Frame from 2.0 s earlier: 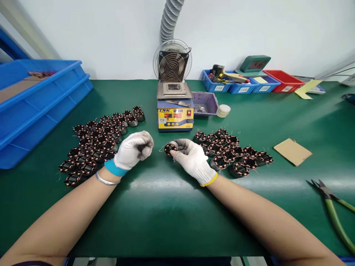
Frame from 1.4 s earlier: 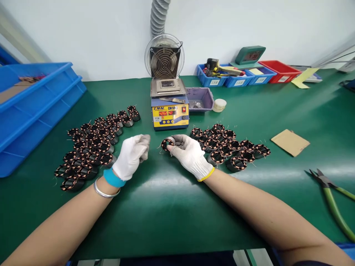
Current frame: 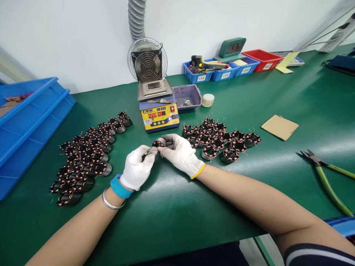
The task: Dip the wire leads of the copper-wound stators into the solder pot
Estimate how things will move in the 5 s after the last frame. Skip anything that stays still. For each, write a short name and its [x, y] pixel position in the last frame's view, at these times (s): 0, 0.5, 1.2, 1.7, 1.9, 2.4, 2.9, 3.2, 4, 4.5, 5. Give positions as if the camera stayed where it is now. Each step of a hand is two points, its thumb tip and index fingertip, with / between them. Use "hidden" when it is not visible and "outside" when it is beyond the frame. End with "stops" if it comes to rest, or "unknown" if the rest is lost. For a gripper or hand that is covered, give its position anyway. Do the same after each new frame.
copper-wound black stator: [159, 145] [159, 144] [150, 70] [152, 71] [152, 66] [153, 72] [142, 91] [138, 132] [159, 68] [160, 79] [159, 75]
left hand: [153, 151]/[152, 156] [145, 140]/[148, 144] [160, 146]/[161, 146] [160, 146]/[161, 146] [160, 145]/[161, 144] [161, 145]/[160, 143] [153, 138]/[146, 127] [145, 137]/[135, 127] [165, 145]/[159, 135] [168, 151]/[165, 142] [169, 150]/[165, 142]
right hand: [158, 148]/[160, 139] [157, 145]/[160, 138] [154, 77]/[151, 68] [155, 79]/[153, 72] [152, 74]/[153, 67] [155, 77]/[156, 69] [139, 93]/[146, 88] [130, 134]/[137, 127] [154, 75]/[158, 70] [155, 84]/[160, 78] [155, 81]/[160, 75]

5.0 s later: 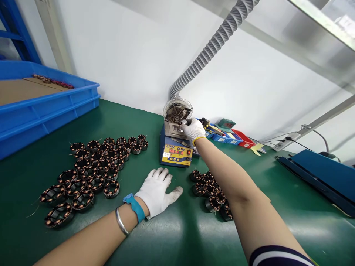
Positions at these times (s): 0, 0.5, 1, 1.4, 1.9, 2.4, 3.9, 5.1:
copper-wound black stator: [185, 123] [188, 123] [184, 181] [188, 175] stops
copper-wound black stator: [112, 188] [112, 188] [112, 188] [109, 186] [157, 183] [161, 187] [190, 134] [181, 126]
left hand: [180, 188]/[173, 177] [184, 196]/[171, 172] [172, 182]/[166, 166] [124, 186]/[109, 185] [158, 189]/[149, 177] [165, 189]/[163, 179] [166, 172]/[163, 182] [171, 176]/[166, 169]
right hand: [181, 125]/[184, 122] [183, 124]/[186, 124] [187, 178]/[184, 175] [145, 244]/[140, 223] [162, 197]/[163, 180] [164, 193]/[162, 177] [189, 137]/[193, 128] [180, 128]/[183, 121]

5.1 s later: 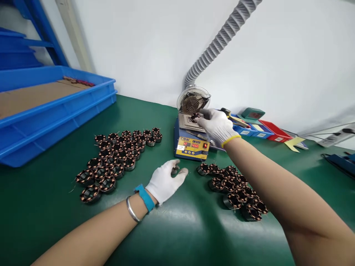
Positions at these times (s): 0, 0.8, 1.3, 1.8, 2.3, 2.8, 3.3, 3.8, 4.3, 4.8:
copper-wound black stator: [196, 117] [178, 157] [202, 114] [202, 114] [207, 113] [193, 169] [199, 173] [205, 176] stops
copper-wound black stator: hidden hidden hidden hidden hidden hidden [143, 155] [170, 175] [176, 170] [178, 170]
left hand: [185, 169]/[180, 161] [187, 178]/[172, 152] [189, 191]/[182, 163] [192, 186]/[182, 162] [192, 185]/[182, 161] [169, 161]/[163, 150] [147, 155]/[144, 155] [173, 177]/[173, 161] [169, 182]/[167, 184] [172, 169]/[167, 175]
right hand: [195, 119]/[198, 112] [179, 155]/[178, 148] [199, 115]/[201, 114] [199, 115]/[201, 114] [202, 115]/[204, 115] [193, 170]/[189, 167] [182, 180]/[179, 164] [171, 176]/[173, 162] [177, 174]/[178, 163] [177, 174]/[179, 163]

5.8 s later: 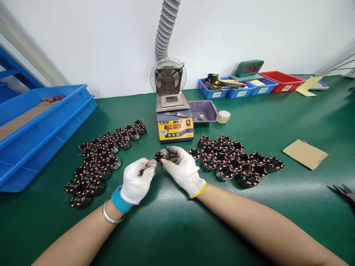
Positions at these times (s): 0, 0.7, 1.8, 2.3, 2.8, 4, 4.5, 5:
copper-wound black stator: [162, 155] [178, 85] [159, 116] [149, 151] [175, 92] [180, 89] [171, 137] [187, 149]
left hand: [153, 164]/[152, 170] [164, 158]/[165, 160] [162, 153]/[160, 144] [152, 156]/[151, 140] [165, 159]/[154, 140] [165, 159]/[159, 143] [157, 154]/[149, 138] [144, 150]/[137, 146]
right hand: [162, 159]/[165, 148] [178, 92]/[179, 78] [159, 118]/[160, 111] [146, 147]/[156, 153] [173, 94]/[175, 87] [178, 93]/[182, 88] [173, 143]/[168, 140] [153, 187]/[151, 173]

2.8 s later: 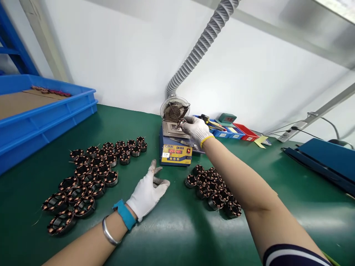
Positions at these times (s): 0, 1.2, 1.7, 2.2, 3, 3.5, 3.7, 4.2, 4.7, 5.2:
copper-wound black stator: [183, 123] [186, 122] [176, 161] [185, 174] stops
copper-wound black stator: [125, 158] [125, 158] [125, 158] [132, 155] [156, 182] [154, 180] [158, 184] [166, 178] stops
left hand: [166, 181]/[155, 160] [165, 181]/[159, 163] [157, 174]/[151, 157] [143, 168]/[136, 162] [159, 186]/[157, 175] [161, 183]/[156, 170] [160, 187]/[160, 170] [163, 188]/[158, 193] [165, 177]/[157, 187] [161, 175]/[156, 182]
right hand: [180, 124]/[182, 119] [183, 124]/[185, 120] [176, 167]/[171, 163] [152, 211]/[151, 194] [158, 186]/[156, 173] [166, 182]/[164, 177] [159, 187]/[159, 174] [165, 182]/[166, 170] stops

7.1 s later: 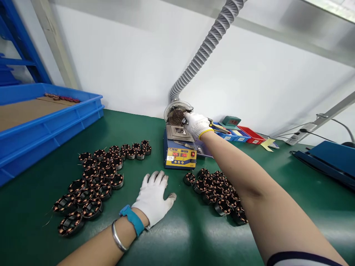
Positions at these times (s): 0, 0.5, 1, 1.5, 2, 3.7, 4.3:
copper-wound black stator: [186, 120] [159, 164] [168, 164] [190, 124] [191, 124] [182, 184] hidden
copper-wound black stator: [140, 154] [140, 154] [140, 154] [140, 154] [140, 154] [139, 155] [147, 167]
left hand: [172, 192]/[167, 177] [162, 175]/[153, 160] [170, 183]/[159, 163] [173, 187]/[165, 167] [173, 188]/[166, 167] [145, 161]/[139, 149] [152, 167]/[147, 166]
right hand: [186, 125]/[185, 119] [156, 167]/[161, 154] [167, 159]/[168, 157] [186, 128]/[189, 123] [186, 127]/[190, 123] [152, 219]/[148, 202] [177, 179]/[186, 165]

